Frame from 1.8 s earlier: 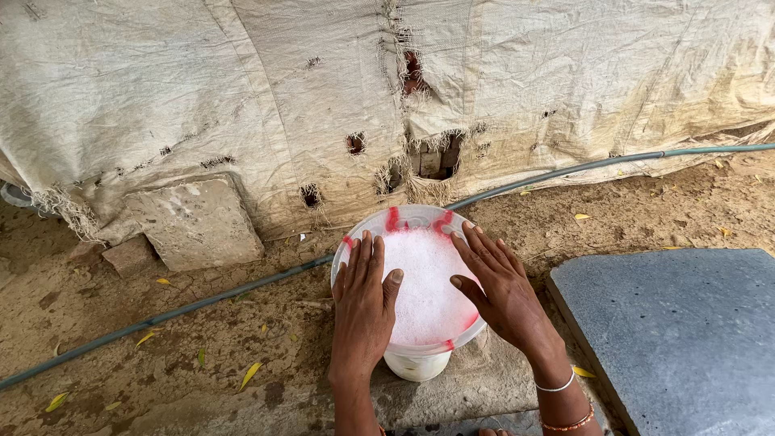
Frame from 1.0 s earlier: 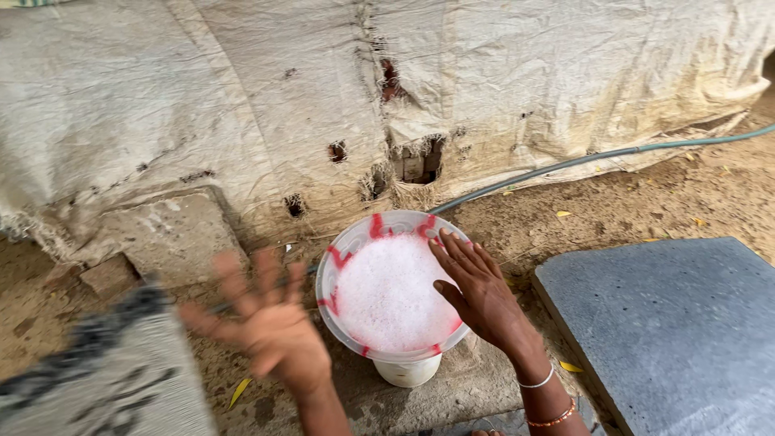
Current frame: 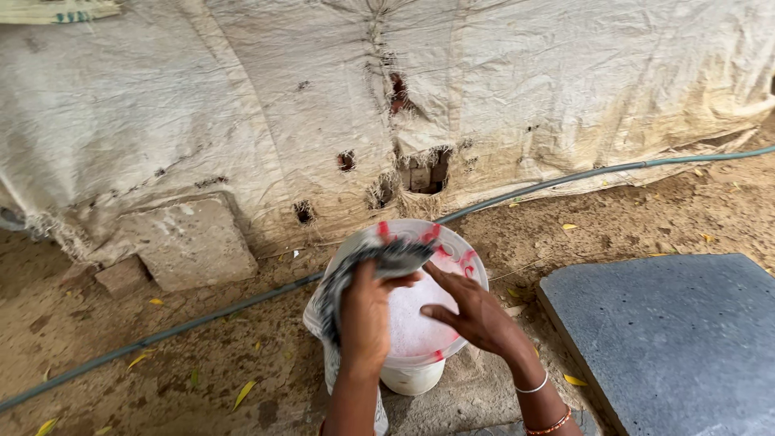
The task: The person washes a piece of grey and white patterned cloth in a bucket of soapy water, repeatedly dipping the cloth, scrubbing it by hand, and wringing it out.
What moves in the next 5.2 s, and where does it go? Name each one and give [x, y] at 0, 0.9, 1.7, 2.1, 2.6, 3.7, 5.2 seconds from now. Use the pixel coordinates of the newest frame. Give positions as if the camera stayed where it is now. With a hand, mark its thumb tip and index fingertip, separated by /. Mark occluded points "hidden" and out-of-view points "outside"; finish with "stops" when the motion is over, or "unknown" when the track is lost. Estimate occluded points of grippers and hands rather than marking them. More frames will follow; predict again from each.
grey and white patterned cloth: [345, 291] [417, 308] [444, 321] [415, 277] [402, 240] [413, 305] [407, 305]
left hand: [366, 256]/[397, 254] [459, 292]/[441, 266] [386, 316]/[382, 318] [331, 211]/[311, 187] [326, 207]/[326, 194] [388, 337]/[397, 314] [390, 350]/[403, 325]
right hand: [425, 313]/[428, 263] [470, 270]/[464, 274] [488, 245]/[487, 258] [479, 184]/[477, 186] [460, 196]/[451, 174] [446, 332]/[426, 310] [439, 334]/[422, 314]

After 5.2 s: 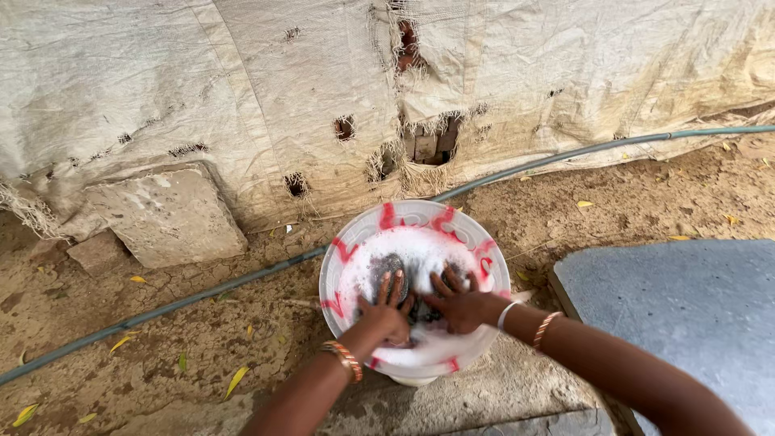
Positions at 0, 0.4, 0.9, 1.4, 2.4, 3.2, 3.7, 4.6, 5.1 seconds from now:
grey and white patterned cloth: [414, 291] [416, 277] [424, 234] [412, 284] [408, 261] [420, 298] [416, 281] [416, 302] [420, 270]
translucent plastic basin with red marks: [414, 289] [414, 289] [414, 289] [414, 289] [417, 274] [425, 294] stops
left hand: [396, 340]/[410, 312] [386, 273]/[392, 258] [338, 200]/[350, 178] [356, 275]/[346, 258] [334, 259]/[333, 246] [403, 330]/[398, 275] [377, 266]/[378, 266] [410, 328]/[420, 280] [373, 249]/[370, 233]
right hand: [449, 322]/[430, 299] [448, 280]/[443, 275] [493, 168]/[474, 152] [465, 266]/[463, 251] [472, 223]/[468, 218] [451, 327]/[423, 272] [457, 269]/[442, 243] [450, 316]/[426, 283] [465, 259]/[455, 232]

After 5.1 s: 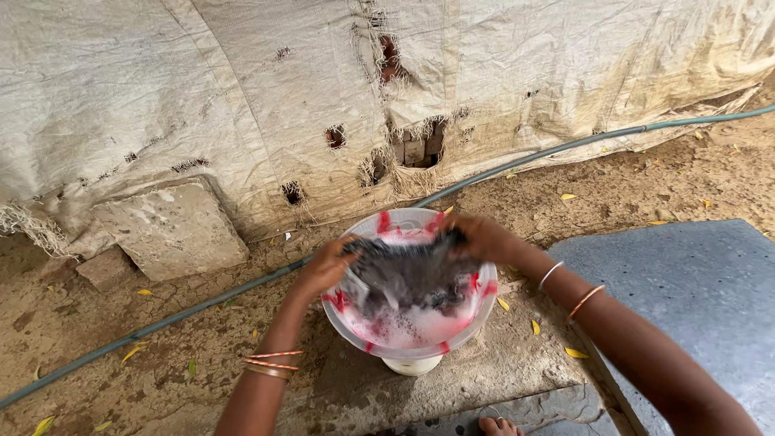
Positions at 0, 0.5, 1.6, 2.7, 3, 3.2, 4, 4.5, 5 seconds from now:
grey and white patterned cloth: [406, 272] [401, 244] [413, 263] [394, 253] [399, 270] [401, 265] [399, 249] [411, 305] [395, 258]
left hand: [361, 254]/[357, 240] [347, 200]/[356, 188] [379, 230]/[380, 239] [373, 216]/[369, 209] [362, 226]/[375, 224] [370, 233]/[382, 233] [370, 228]/[363, 213] [396, 302]/[390, 294] [374, 230]/[362, 222]
right hand: [447, 259]/[437, 235] [413, 228]/[411, 194] [417, 191]/[413, 175] [405, 230]/[407, 209] [390, 236]/[404, 217] [388, 224]/[404, 211] [429, 209]/[430, 174] [425, 299]/[417, 283] [430, 227]/[417, 213]

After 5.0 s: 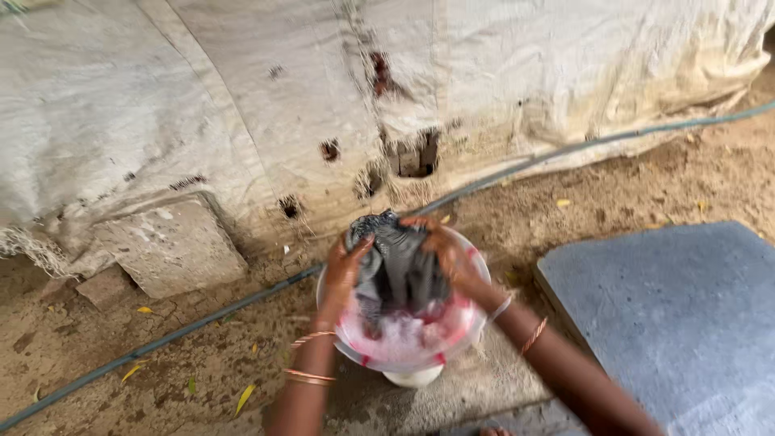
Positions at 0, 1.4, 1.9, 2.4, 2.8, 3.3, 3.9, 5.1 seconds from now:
grey and white patterned cloth: [394, 266] [412, 272] [407, 305] [412, 278] [414, 285] [411, 285] [401, 265] [412, 223]
left hand: [372, 240]/[361, 232] [390, 232]/[387, 250] [387, 294]/[389, 283] [385, 254]/[378, 238] [388, 231]/[391, 227] [373, 234]/[380, 237] [372, 230]/[361, 225] [366, 227]/[356, 204]
right hand: [427, 236]/[414, 223] [412, 216]/[421, 221] [426, 316]/[414, 291] [427, 245]/[416, 232] [405, 231]/[416, 228] [398, 233]/[407, 227] [412, 233]/[420, 208] [463, 172]/[440, 164]

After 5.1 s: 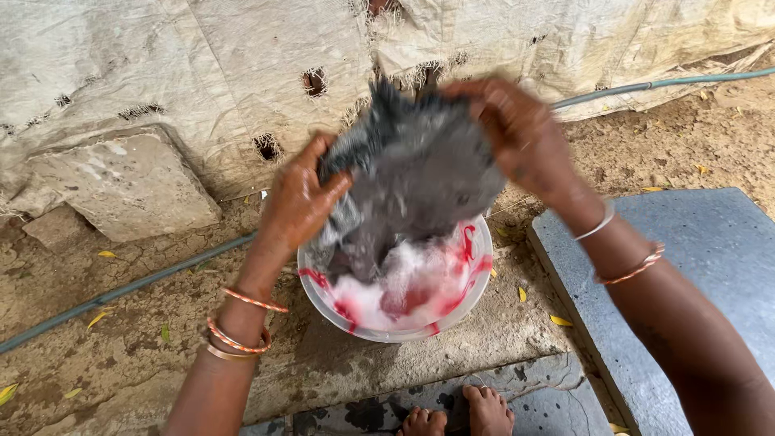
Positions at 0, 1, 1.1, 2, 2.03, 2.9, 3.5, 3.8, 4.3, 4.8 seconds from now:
grey and white patterned cloth: [406, 182] [381, 182] [377, 166] [396, 258] [393, 257] [388, 255] [397, 275] [398, 262] [401, 261] [402, 267]
left hand: [352, 184]/[341, 156] [317, 163]/[320, 127] [309, 137]/[310, 97] [385, 229]/[372, 207] [385, 228]/[368, 197] [379, 222]/[380, 204] [375, 253]/[376, 247] [372, 239]/[364, 230] [386, 204]/[385, 206] [371, 202]/[387, 209]
right hand: [470, 124]/[443, 113] [455, 137]/[424, 112] [464, 111]/[428, 82] [380, 237]/[371, 201] [382, 228]/[373, 201] [394, 254]/[394, 221] [409, 268]/[397, 251] [410, 229]/[399, 222] [379, 205]/[389, 190] [369, 200]/[386, 181]

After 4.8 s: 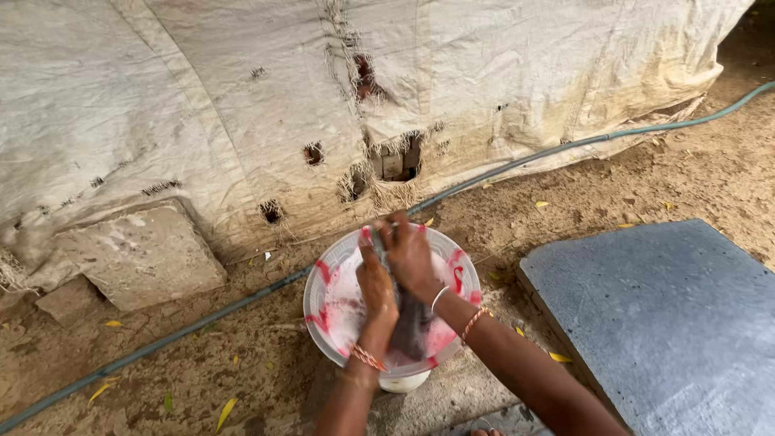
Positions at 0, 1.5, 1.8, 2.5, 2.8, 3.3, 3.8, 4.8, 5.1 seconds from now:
grey and white patterned cloth: [406, 303] [402, 315] [398, 307] [402, 305] [406, 302] [403, 316] [414, 298] [402, 284] [399, 267]
left hand: [372, 245]/[386, 251] [368, 282]/[372, 264] [374, 282]/[369, 283] [357, 255]/[388, 253] [375, 248]/[394, 261] [368, 250]/[391, 261] [380, 249]/[403, 267] [357, 231]/[371, 254] [373, 227]/[358, 224]
right hand: [371, 242]/[384, 225] [409, 301]/[384, 275] [413, 272]/[393, 262] [377, 247]/[399, 223] [387, 244]/[401, 229] [389, 262]/[391, 242] [400, 234]/[408, 225] [400, 220]/[399, 210] [410, 218]/[404, 199]

